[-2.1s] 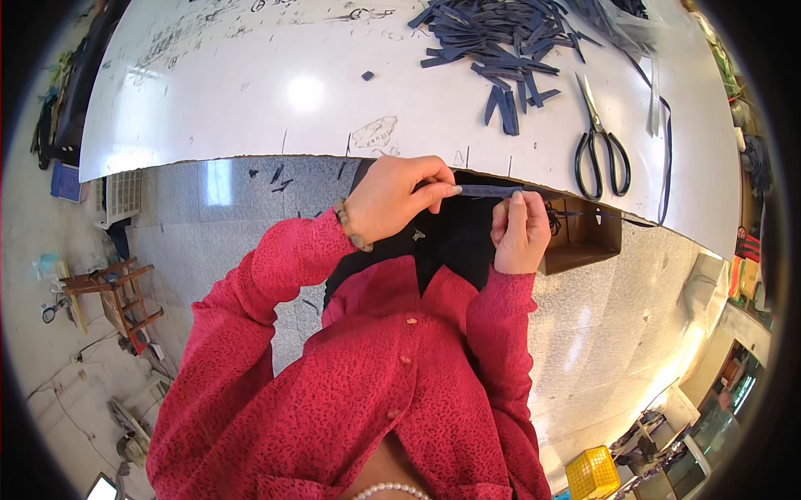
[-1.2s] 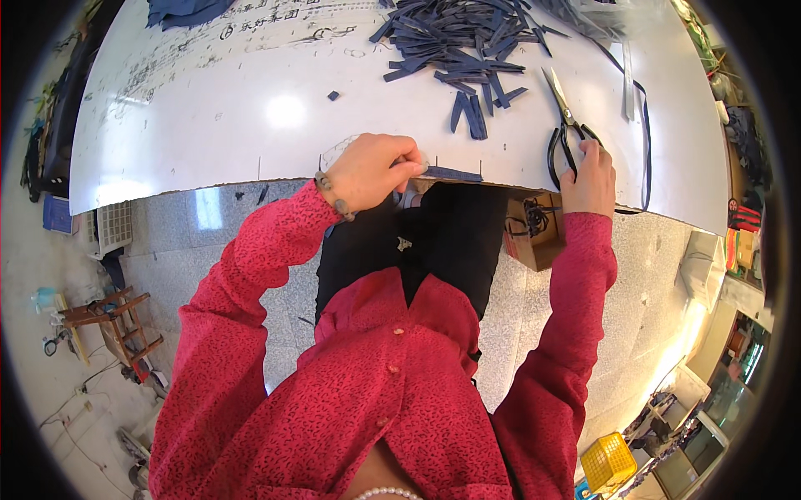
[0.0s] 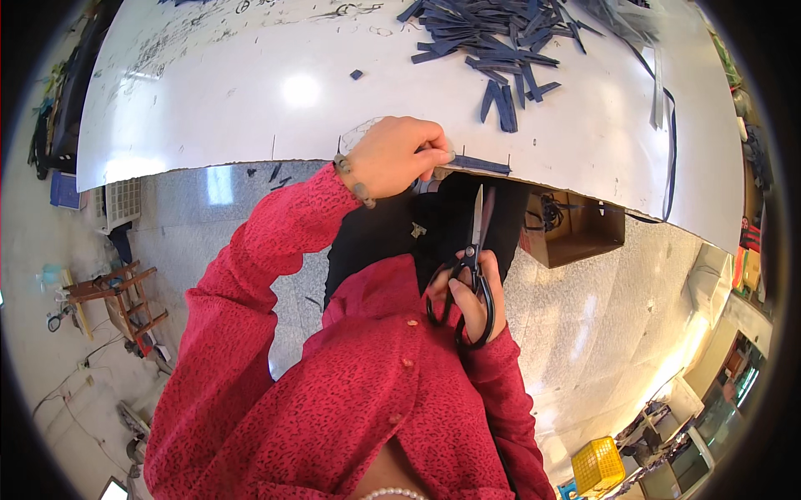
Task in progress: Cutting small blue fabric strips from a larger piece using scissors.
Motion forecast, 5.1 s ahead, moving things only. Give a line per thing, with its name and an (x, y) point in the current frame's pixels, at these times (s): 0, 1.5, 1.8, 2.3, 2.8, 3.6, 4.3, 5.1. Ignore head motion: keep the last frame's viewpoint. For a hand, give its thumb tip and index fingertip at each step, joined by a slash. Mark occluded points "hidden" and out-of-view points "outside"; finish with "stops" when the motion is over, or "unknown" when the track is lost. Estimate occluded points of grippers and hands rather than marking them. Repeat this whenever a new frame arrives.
black-handled scissors: (473, 260) (498, 211) (509, 200) (542, 182) (545, 181) (469, 257) (466, 243) (499, 205)
long blue fabric strip: (473, 164) (465, 184) (471, 210) (473, 188) (475, 175) (475, 168) (470, 178) (463, 191)
left hand: (445, 156)/(436, 161) (449, 181)/(447, 187) (456, 207)/(454, 212) (440, 182)/(441, 186) (442, 169)/(438, 172) (442, 162)/(438, 163) unknown
right hand: (452, 279)/(461, 257) (471, 221)/(483, 201) (471, 215)/(495, 189) (510, 194)/(535, 175) (510, 188)/(538, 173) (452, 278)/(461, 258) (448, 252)/(457, 240) (466, 217)/(492, 191)

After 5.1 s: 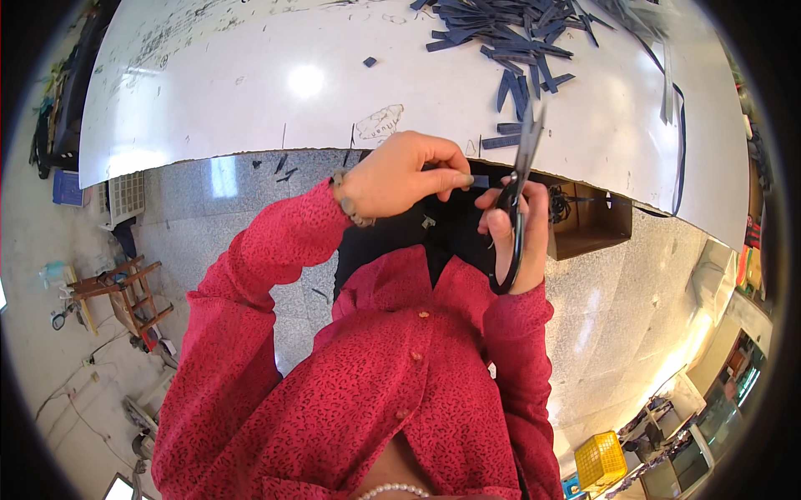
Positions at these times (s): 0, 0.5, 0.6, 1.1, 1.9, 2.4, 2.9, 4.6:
black-handled scissors: (517, 195) (560, 186) (564, 187) (554, 190) (566, 173) (567, 175) (553, 163) (486, 244)
long blue fabric strip: (479, 181) (486, 191) (478, 194) (498, 209) (496, 179) (496, 179) (494, 162) (488, 155)
left hand: (462, 180)/(461, 185) (451, 192)/(448, 183) (453, 204)/(450, 185) (476, 217)/(475, 205) (466, 168)/(464, 176) (458, 174)/(461, 179) (461, 152)/(459, 153) (459, 148)/(453, 152)
right hand: (484, 207)/(508, 181) (515, 198)/(543, 175) (518, 203)/(548, 177) (516, 211)/(542, 176) (530, 188)/(557, 165) (533, 187)/(560, 165) (531, 172)/(557, 156) (466, 260)/(478, 240)

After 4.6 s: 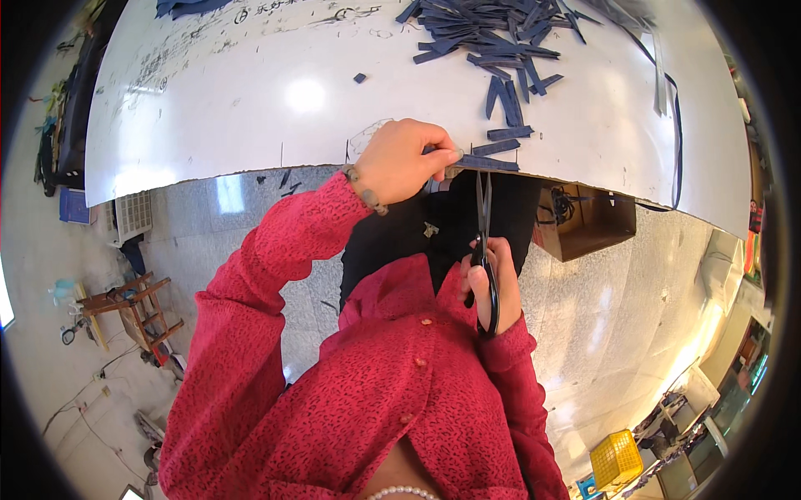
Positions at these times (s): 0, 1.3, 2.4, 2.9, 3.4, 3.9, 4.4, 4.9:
black-handled scissors: (484, 250) (504, 226) (577, 187) (557, 192) (565, 196) (580, 189) (574, 177) (563, 167)
long blue fabric strip: (481, 162) (470, 164) (499, 207) (498, 217) (511, 220) (500, 213) (501, 195) (496, 182)
short blue fabric piece: hidden (496, 155) (516, 116) stops
left hand: (452, 157)/(446, 161) (463, 162)/(461, 168) (466, 208)/(456, 199) (471, 227)/(468, 219) (484, 228)/(481, 221) (460, 221)/(464, 209) (465, 201)/(462, 191) (456, 178)/(456, 170)
right hand: (464, 267)/(477, 246) (486, 244)/(497, 217) (534, 210)/(561, 181) (527, 215)/(550, 181) (537, 221)/(558, 188) (542, 213)/(566, 182) (538, 197)/(561, 172) (529, 189)/(552, 165)

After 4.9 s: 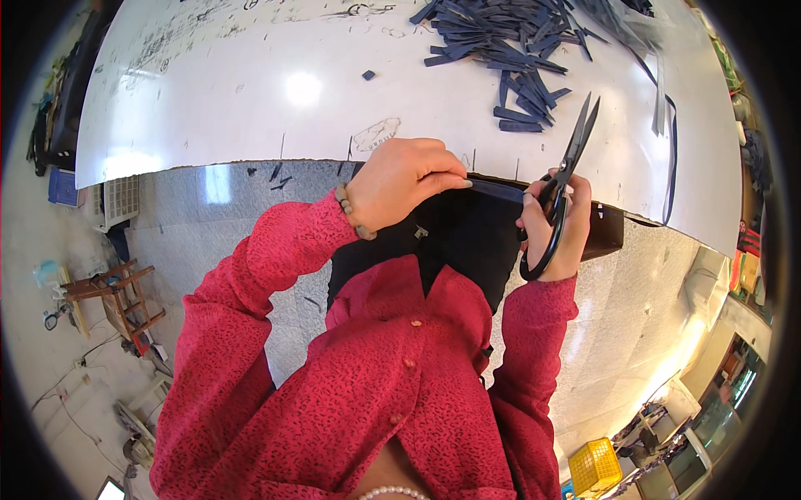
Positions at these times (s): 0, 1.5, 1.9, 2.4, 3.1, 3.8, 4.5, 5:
black-handled scissors: (562, 179) (479, 252) (473, 240) (476, 227) (526, 204) (535, 214) (492, 236) (471, 254)
long blue fabric strip: (496, 189) (483, 166) (484, 167) (483, 161) (482, 214) (483, 171) stops
left hand: (458, 183)/(458, 174) (454, 162)/(451, 160) (455, 162)/(451, 161) (457, 162)/(451, 164) (467, 215)/(469, 215) (456, 167)/(453, 167) (460, 163)/(453, 164) (460, 162)/(454, 163)
right hand: (528, 198)/(551, 176) (463, 264)/(474, 249) (457, 243)/(466, 238) (452, 228)/(469, 234) (483, 219)/(511, 195) (501, 220)/(521, 207) (472, 241)/(480, 237) (453, 265)/(464, 255)

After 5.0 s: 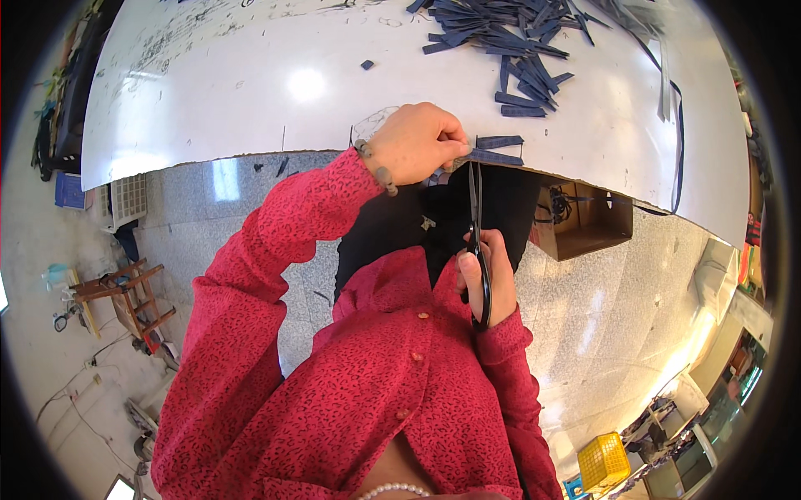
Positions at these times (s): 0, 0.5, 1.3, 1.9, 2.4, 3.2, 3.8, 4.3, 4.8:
black-handled scissors: (477, 242) (478, 228) (563, 218) (563, 185) (562, 166) (501, 217) (502, 220) (481, 241) (479, 217)
long blue fabric strip: (488, 156) (471, 156) (452, 190) (515, 191) (497, 164) (487, 156) stops
short blue fabric piece: (499, 141) (499, 141) (517, 141) hidden hidden hidden hidden hidden hidden
short blue fabric piece: hidden (503, 159) (517, 152) hidden hidden hidden hidden hidden hidden
left hand: (463, 149)/(457, 151) (464, 151)/(459, 152) (503, 142)/(498, 142) (502, 188)/(504, 189) (463, 159)/(461, 159) (458, 149)/(455, 148) (461, 149)/(457, 153) stops
right hand: (458, 254)/(470, 244) (456, 229)/(472, 227) (554, 235)/(549, 209) (516, 196)/(546, 172) (529, 174)/(557, 159) (480, 217)/(492, 216) (479, 231)/(494, 221) (465, 252)/(476, 241) (455, 222)/(473, 220)

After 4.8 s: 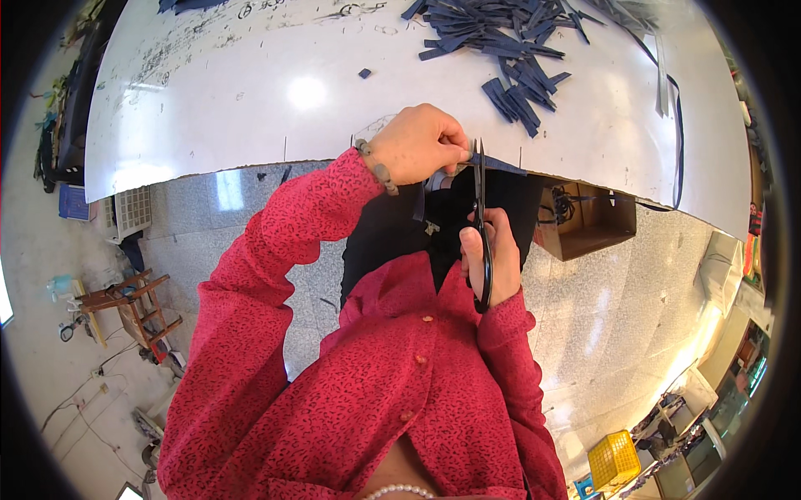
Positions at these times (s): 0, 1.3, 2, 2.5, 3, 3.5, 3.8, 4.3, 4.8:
black-handled scissors: (481, 221) (555, 194) (565, 180) (502, 221) (494, 245) (481, 230) (479, 221) (526, 223) (581, 203)
long blue fabric strip: (488, 162) (484, 200) (497, 165) (489, 159) (490, 158) (491, 160) (488, 159) (488, 175) (521, 182)
left hand: (464, 155)/(462, 156) (455, 195)/(456, 198) (463, 158)/(461, 159) (461, 155)/(459, 156) (463, 151)/(458, 153) (463, 152)/(458, 154) (462, 153)/(459, 155) (479, 168)/(478, 169) (509, 175)/(510, 178)
right hand: (457, 227)/(475, 224) (510, 207)/(538, 185) (529, 182)/(555, 171) (481, 224)/(492, 220) (473, 254)/(486, 238) (460, 238)/(474, 233) (460, 223)/(474, 222) (517, 240)/(515, 218) (539, 211)/(560, 192)

